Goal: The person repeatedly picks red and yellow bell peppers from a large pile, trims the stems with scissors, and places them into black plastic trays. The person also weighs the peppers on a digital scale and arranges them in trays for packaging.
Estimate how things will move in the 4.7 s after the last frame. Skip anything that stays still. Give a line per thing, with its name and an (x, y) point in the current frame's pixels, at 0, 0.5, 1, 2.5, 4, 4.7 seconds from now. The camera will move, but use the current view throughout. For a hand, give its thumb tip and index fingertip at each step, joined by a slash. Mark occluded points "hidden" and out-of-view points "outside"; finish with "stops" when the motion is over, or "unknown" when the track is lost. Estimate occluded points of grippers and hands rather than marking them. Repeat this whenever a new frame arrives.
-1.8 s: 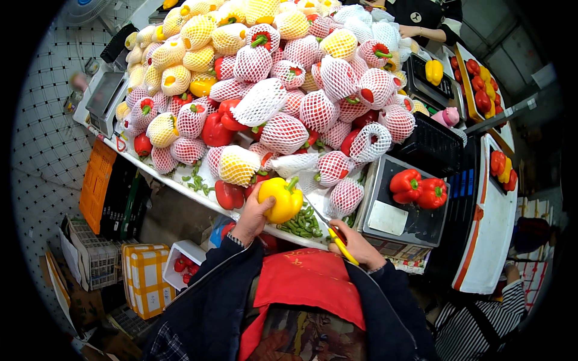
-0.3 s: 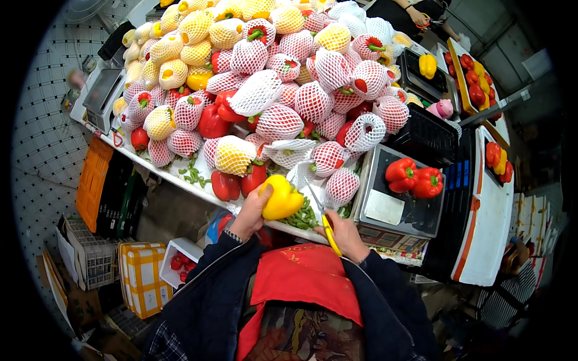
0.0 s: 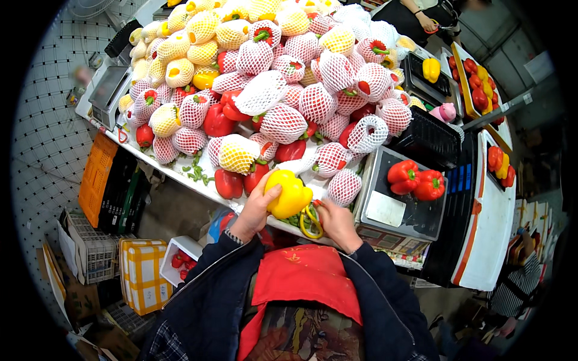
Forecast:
yellow bell pepper: (287, 194) (330, 201) (342, 222) (342, 206) (346, 211) (423, 224)
yellow and red handled scissors: (309, 215) (318, 225) stops
left hand: (279, 186)/(282, 171) (331, 228)/(323, 171) (339, 245)/(341, 179) (334, 200)/(340, 179) (333, 182)/(346, 186) (371, 207)/(371, 215)
right hand: (313, 211)/(321, 194) (351, 188)/(338, 190) (335, 204)/(334, 189) (351, 214)/(350, 181) (358, 181)/(354, 177) (412, 232)/(437, 215)

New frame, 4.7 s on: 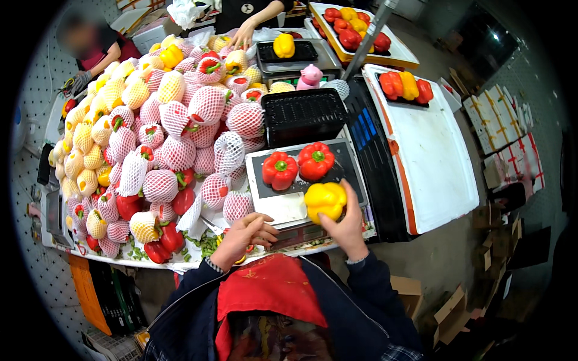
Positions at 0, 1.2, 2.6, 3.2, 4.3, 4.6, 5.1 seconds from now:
yellow bell pepper: (325, 202) (340, 188) stops
red bell pepper: (279, 170) (279, 170) (279, 170) (275, 171) (211, 230) (206, 231) (213, 227)
black plastic tray: (303, 112) (301, 112) (278, 127) (207, 204) (242, 205) (241, 200) (245, 206)
left hand: (261, 216)/(272, 220) (225, 225)/(227, 221) (204, 206)/(229, 202) (186, 239)/(180, 224) (198, 231)/(204, 217) stops
right hand: (320, 215)/(341, 184) (326, 125)/(324, 118) (307, 148)/(304, 148) (280, 192)/(277, 155) (212, 243)/(201, 207) (218, 251)/(198, 212) (334, 193)/(349, 166)

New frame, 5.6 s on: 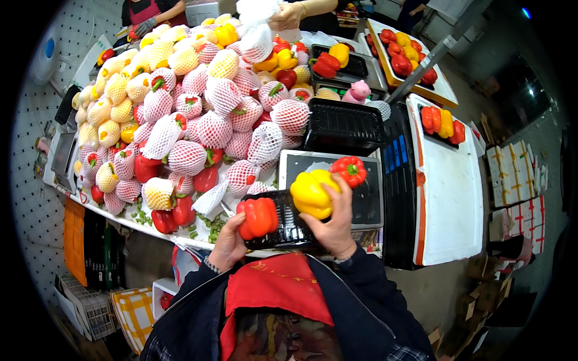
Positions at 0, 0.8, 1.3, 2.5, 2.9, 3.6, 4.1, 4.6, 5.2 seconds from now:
yellow bell pepper: (313, 193) (292, 202) (292, 209) (291, 205) (295, 204) (460, 177) (449, 160) stops
red bell pepper: (257, 218) (256, 216) (253, 213) (253, 209) (254, 204) (438, 162) (430, 156) (436, 153) (436, 153)
red bell pepper: (349, 171) (349, 171) (348, 171) (324, 190) (329, 190) (473, 178) (459, 155) stops
black plastic tray: (284, 219) (286, 204) (286, 206) (286, 204) (293, 202) (449, 174) (441, 160) (447, 160) (447, 160)
left hand: (242, 214)/(255, 203) (242, 213)/(257, 201) (236, 206)/(253, 200) (233, 202)/(252, 197) (234, 195)/(252, 193) (447, 149)/(430, 154) (434, 151)/(427, 131) (403, 163)/(403, 148) (425, 168)/(432, 144)
right hand: (308, 216)/(324, 187) (295, 210)/(308, 182) (321, 190)/(334, 166) (330, 195)/(339, 179) (328, 194)/(341, 176) (477, 178)/(477, 173) (463, 153)/(460, 150) (453, 167)/(465, 159) (447, 167)/(463, 158)

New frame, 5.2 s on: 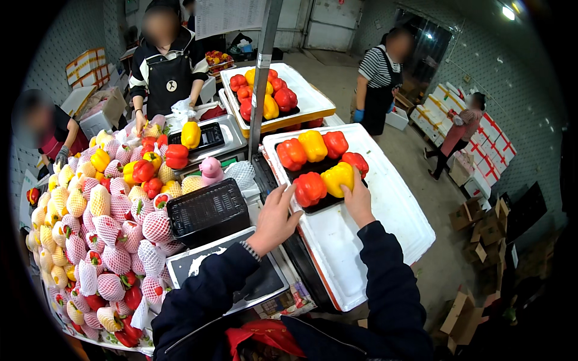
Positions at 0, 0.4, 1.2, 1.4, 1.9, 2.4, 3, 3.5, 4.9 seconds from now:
yellow bell pepper: (338, 179) (337, 179) (293, 229) (264, 246) (176, 279) (133, 346) outside hidden hidden
yellow bell pepper: (110, 319) (110, 319) (110, 319) (110, 319) (110, 319) (110, 319) (110, 319) (110, 319) (138, 310)
white foam net sleeve: (109, 318) (109, 318) (109, 318) (109, 318) (109, 318) (109, 318) (109, 318) (109, 318) (129, 302)
left hand: (300, 214)/(294, 187) (319, 201)/(316, 174) (287, 248)/(279, 207) (254, 264)/(249, 224) (165, 290)/(162, 264) (132, 354)/(126, 341) outside outside (131, 317)/(121, 299)
right hand: (341, 187)/(355, 166) (340, 182)/(349, 159) (296, 253)/(313, 214) (271, 266)/(278, 229) (189, 292)/(174, 257) (155, 333)/(137, 325) (161, 344)/(159, 345) (170, 330)/(165, 328) (136, 291)/(133, 289)

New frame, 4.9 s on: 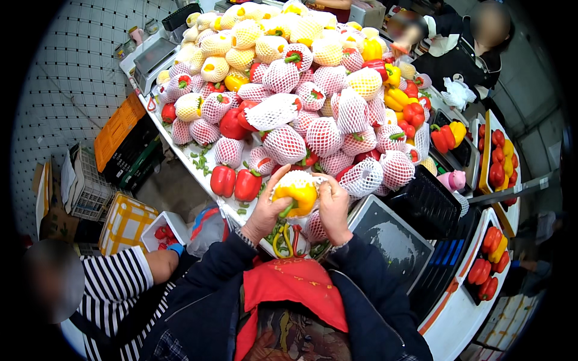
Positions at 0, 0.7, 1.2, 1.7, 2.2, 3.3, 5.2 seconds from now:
yellow and red handled scissors: (286, 235) (286, 235) (286, 235) (286, 237) (304, 246) (296, 238) (292, 234)
yellow bell pepper: (295, 195) (294, 213) (305, 208) (255, 212) (251, 213) (253, 217) (354, 256)
white foam net sleeve: (298, 180) hidden hidden hidden (251, 227) stops
left hand: (289, 198)/(290, 168) (272, 189)/(285, 191) (270, 210)/(266, 189) (245, 212)/(253, 200) (238, 207)/(253, 201) (237, 205)/(253, 201) (344, 278)/(355, 218)
right hand: (319, 183)/(314, 176) (288, 236)/(306, 187) (320, 210)/(317, 187) (291, 248)/(298, 223) (289, 255)/(295, 242) (288, 244)/(300, 229) (362, 271)/(382, 234)

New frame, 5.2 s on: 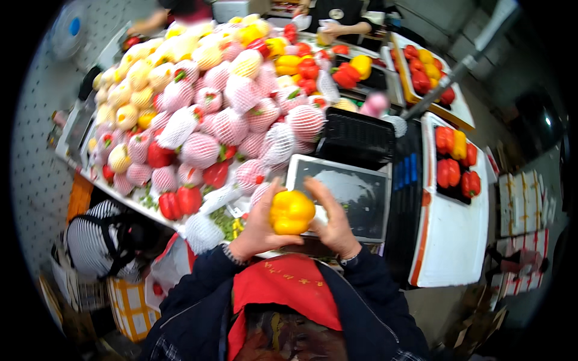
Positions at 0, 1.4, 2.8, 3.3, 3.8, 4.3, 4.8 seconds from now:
yellow bell pepper: (292, 212) (453, 173) (461, 175) (461, 180) stops
red bell pepper: (305, 123) (305, 123) (305, 123) (305, 123) (298, 117) (258, 157) (236, 197)
white foam net sleeve: (305, 123) (305, 123) (305, 123) (305, 123) (298, 117) (258, 157) (269, 165)
left hand: (299, 238)/(275, 178) (439, 182)/(446, 154) (304, 194)/(306, 195) (275, 222)/(275, 218) (237, 222)/(238, 220) (266, 192)/(236, 155) (209, 195)/(235, 170)
right hand: (305, 222)/(310, 182) (445, 185)/(462, 163) (459, 171)/(469, 163) (326, 146)/(327, 133) (301, 131)/(291, 104) (268, 153)/(272, 137) (280, 137)/(276, 146)

